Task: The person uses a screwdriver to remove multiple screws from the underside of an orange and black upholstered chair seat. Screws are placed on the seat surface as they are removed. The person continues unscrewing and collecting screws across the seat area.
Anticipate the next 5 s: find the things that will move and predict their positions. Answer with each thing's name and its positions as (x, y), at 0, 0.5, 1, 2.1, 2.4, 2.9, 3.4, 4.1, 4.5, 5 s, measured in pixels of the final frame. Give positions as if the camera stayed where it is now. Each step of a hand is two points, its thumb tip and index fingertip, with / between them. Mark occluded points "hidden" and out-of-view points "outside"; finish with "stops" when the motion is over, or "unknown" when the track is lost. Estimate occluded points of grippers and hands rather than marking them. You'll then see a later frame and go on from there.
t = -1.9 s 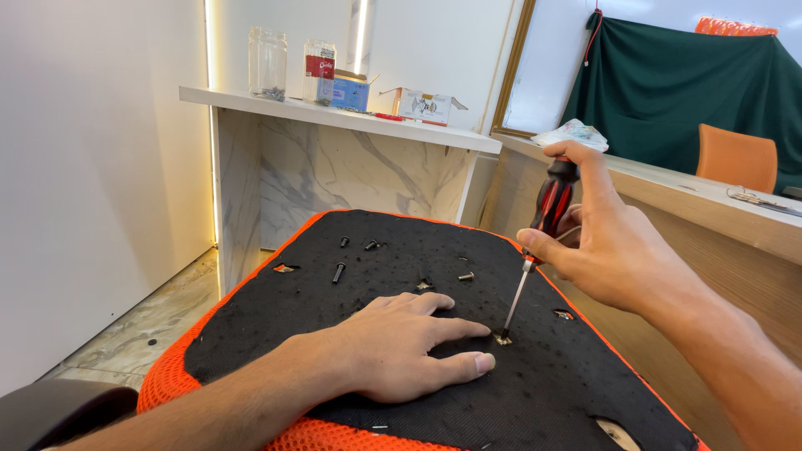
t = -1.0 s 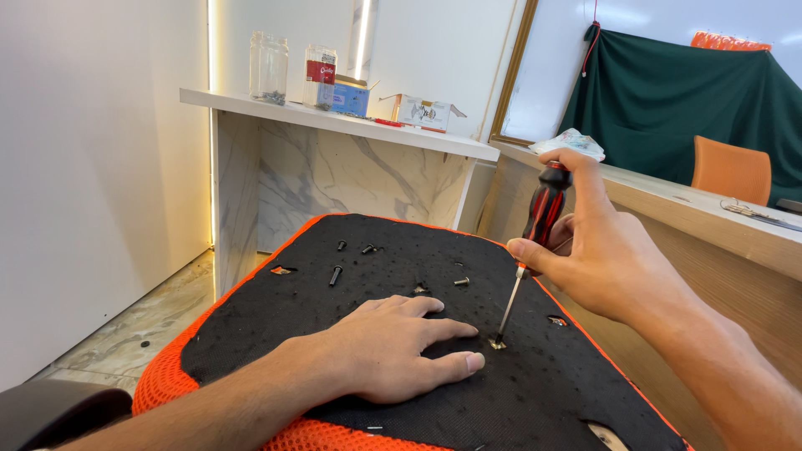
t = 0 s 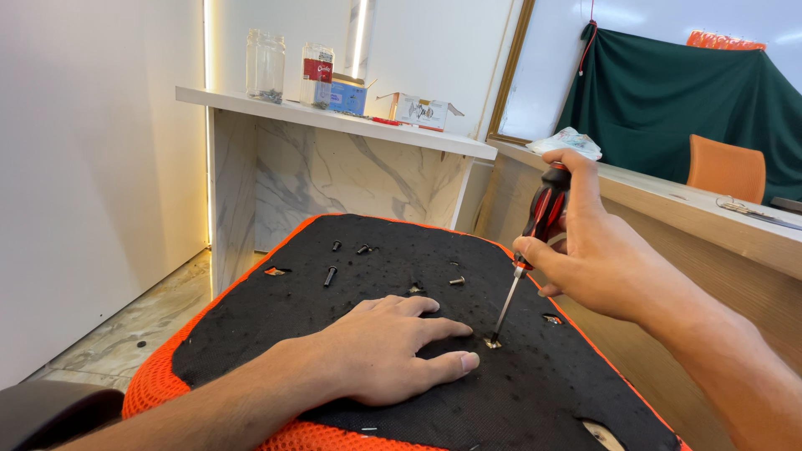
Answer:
red and black screwdriver: (534, 236) (534, 236) (538, 235) (537, 236) (545, 240) (543, 235) (543, 241) (550, 244) (546, 247) (541, 240)
left hand: (470, 364)/(462, 332) (469, 364)/(461, 333) (469, 364)/(461, 333) (470, 363)/(463, 332) (469, 364)/(463, 332) (467, 363)/(461, 332) (467, 366)/(462, 334) (477, 343)/(471, 311) stops
right hand: (511, 240)/(551, 154) (516, 244)/(566, 162) (521, 243)/(569, 168) (514, 232)/(546, 161) (534, 216)/(566, 165) (557, 183)/(561, 163) (565, 228)/(526, 229) (572, 214)/(536, 222) (558, 224)/(538, 226) (568, 213)/(526, 219)

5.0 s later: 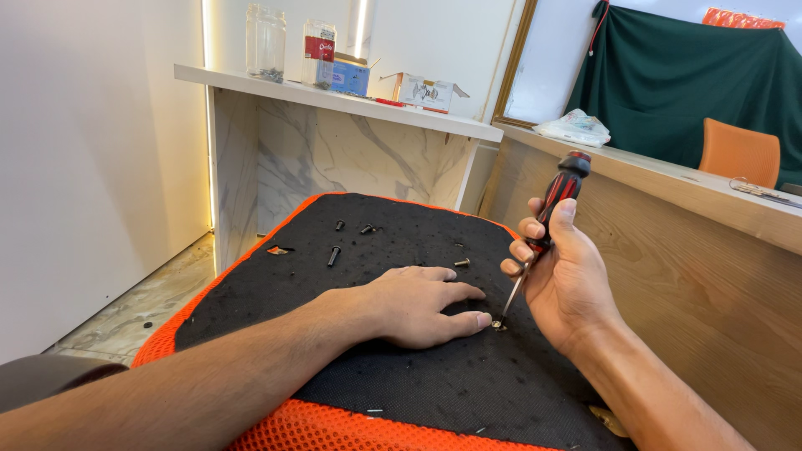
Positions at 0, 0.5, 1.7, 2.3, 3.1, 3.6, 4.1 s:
red and black screwdriver: (546, 223) (562, 233) (571, 242) (569, 241) (542, 228) (548, 227) (537, 224)
left hand: (484, 323)/(477, 296) (496, 345)/(500, 320) (492, 346)/(491, 331) (484, 342)/(491, 328) (487, 339)/(486, 332) (479, 325)/(484, 307) (483, 325)/(477, 304)
right hand: (574, 195)/(532, 202) (573, 199)/(546, 218) (621, 211)/(566, 214) (611, 217)/(566, 214) (550, 206)/(522, 201) (574, 199)/(523, 197) (560, 207)/(524, 210)

